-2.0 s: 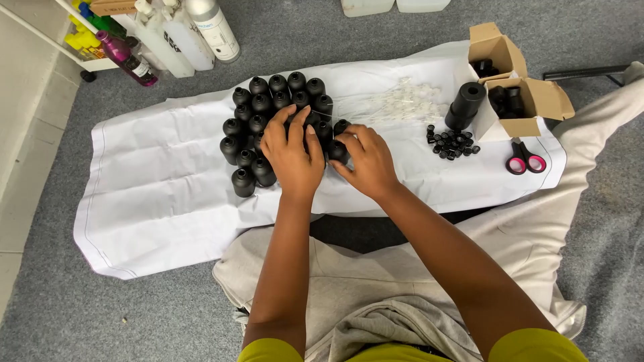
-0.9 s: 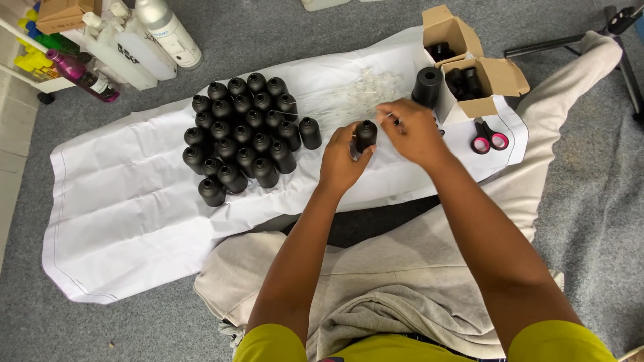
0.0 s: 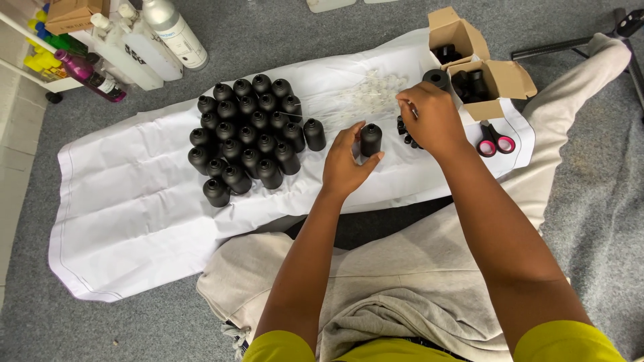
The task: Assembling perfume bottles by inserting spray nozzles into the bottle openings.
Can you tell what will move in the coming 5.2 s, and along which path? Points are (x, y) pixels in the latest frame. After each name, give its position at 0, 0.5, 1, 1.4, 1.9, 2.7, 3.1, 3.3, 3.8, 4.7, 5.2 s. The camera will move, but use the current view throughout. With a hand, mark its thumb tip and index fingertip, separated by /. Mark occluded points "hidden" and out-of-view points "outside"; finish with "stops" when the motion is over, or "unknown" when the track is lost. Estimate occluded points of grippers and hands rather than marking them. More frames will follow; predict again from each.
black perfume bottle: (370, 140) (369, 141) (368, 142) (367, 142) (367, 142) (368, 142) (368, 140) (365, 139) (362, 139) (353, 108) (355, 112)
white spray nozzle with dip tube: hidden hidden hidden hidden hidden (404, 58) (443, 47) (450, 50) (434, 59) (381, 44) (376, 46)
left hand: (380, 155)/(362, 123) (379, 155)/(363, 126) (376, 155)/(362, 128) (376, 154)/(364, 127) (376, 154)/(364, 129) (377, 153)/(364, 127) (377, 150)/(365, 126) (374, 150)/(364, 125) (373, 149)/(361, 124) (368, 114)/(352, 99) (375, 110)/(359, 103)
right hand: (405, 101)/(400, 98) (392, 86)/(392, 94) (393, 91)/(393, 95) (383, 82)/(379, 85) (375, 94)/(378, 85) (400, 61)/(409, 52) (442, 54)/(448, 41) (450, 58)/(454, 47) (433, 68)/(434, 52) (378, 51)/(385, 41) (368, 50)/(372, 42)

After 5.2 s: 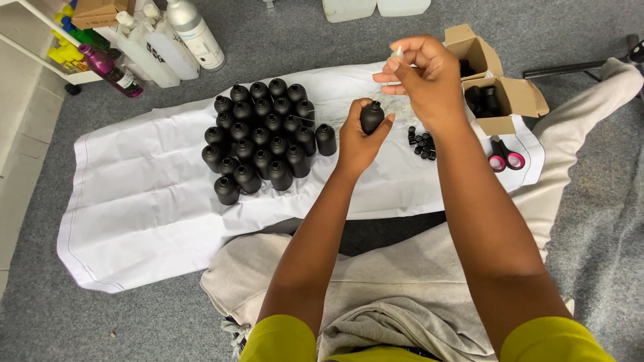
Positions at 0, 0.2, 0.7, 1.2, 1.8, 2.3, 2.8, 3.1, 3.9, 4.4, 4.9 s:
black perfume bottle: (371, 118) (372, 119) (371, 126) (369, 132) stops
white spray nozzle with dip tube: (397, 54) (399, 63) (382, 89) (381, 96) (385, 91) (389, 92) (384, 99) (384, 104) (378, 116) (377, 119) (374, 120)
left hand: (391, 117)/(375, 109) (393, 117)/(378, 110) (385, 123)/(376, 120) (383, 132)/(375, 126) (389, 135)/(376, 127) stops
right hand: (390, 57)/(394, 50) (393, 66)/(396, 57) (378, 92)/(379, 81) (376, 99)/(375, 90) (381, 96)/(384, 85) (388, 97)/(386, 87) (385, 104)/(381, 94) (384, 107)/(379, 97) (378, 119)/(374, 109) (371, 120)/(372, 108) (368, 122)/(371, 109)

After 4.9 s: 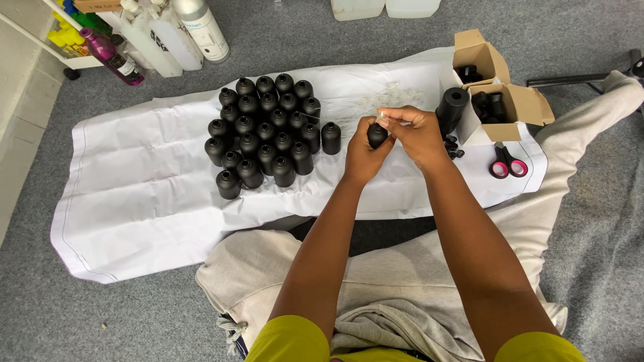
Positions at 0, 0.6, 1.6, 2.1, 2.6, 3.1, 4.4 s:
left hand: (395, 136)/(383, 127) (393, 135)/(384, 126) (396, 137)/(384, 127) (397, 136)/(386, 125) (393, 133)/(381, 117) stops
right hand: (376, 121)/(380, 108) (377, 127)/(378, 113) (386, 126)/(382, 119) (380, 127)/(379, 117) (381, 125)/(378, 115) (388, 121)/(384, 112) (494, 50)/(480, 55)

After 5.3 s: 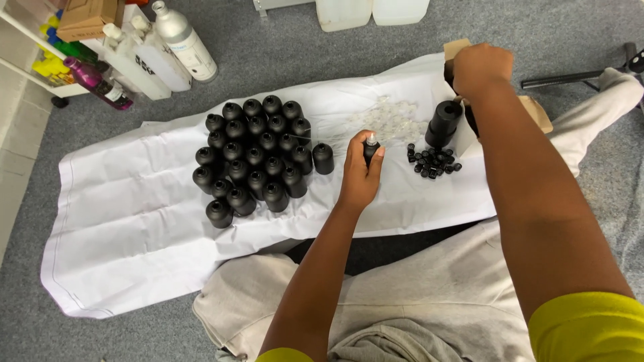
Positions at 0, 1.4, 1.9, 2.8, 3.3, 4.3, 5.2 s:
right hand: (471, 76)/(470, 81) (385, 133)/(379, 128) (387, 132)/(382, 124) (378, 136)/(373, 129) (379, 137)/(372, 132) (386, 132)/(383, 115) (382, 130)/(382, 113)

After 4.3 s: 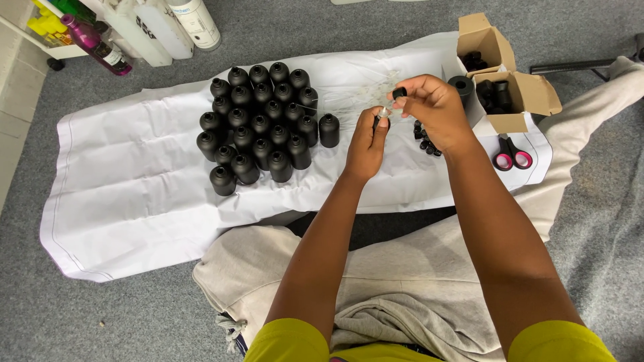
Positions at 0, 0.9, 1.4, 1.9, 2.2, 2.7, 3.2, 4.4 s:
small black collar ring: (399, 93) (391, 95) (388, 104) (391, 102) (395, 105) (386, 110) (399, 92) (386, 112)
right hand: (398, 102)/(396, 85) (393, 101)/(395, 83) (388, 111)/(386, 97) (395, 110)/(394, 91) (397, 111)/(389, 101) (392, 112)/(381, 104) (400, 99)/(391, 85) (393, 111)/(384, 104)

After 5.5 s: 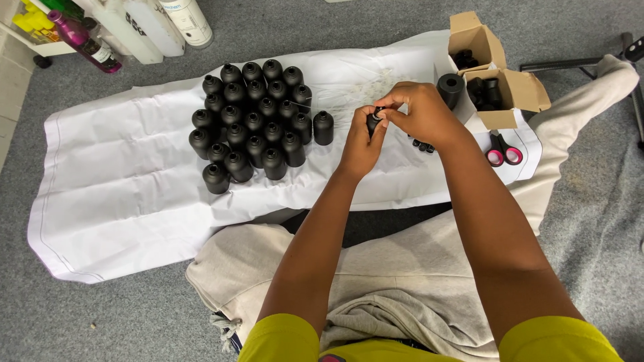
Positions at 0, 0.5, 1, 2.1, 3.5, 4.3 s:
black perfume bottle: (372, 124) (373, 123) (372, 122) (372, 120) (362, 94) (352, 94)
small black collar ring: (379, 111) (378, 109) (378, 110) (378, 109) (380, 88) (374, 94)
black cylindrical pressing tool: (449, 89) (449, 89) (449, 89) (442, 76) (409, 87) (397, 94)
left hand: (385, 120)/(377, 112) (381, 117)/(381, 110) (379, 116)/(382, 111) (380, 117)/(382, 110) (378, 98)/(377, 88) (352, 106)/(357, 88)
right hand: (381, 112)/(378, 105) (382, 110)/(379, 104) (402, 92)/(388, 87) (449, 86)/(451, 59) (417, 104)/(419, 76) (409, 106)/(398, 82)

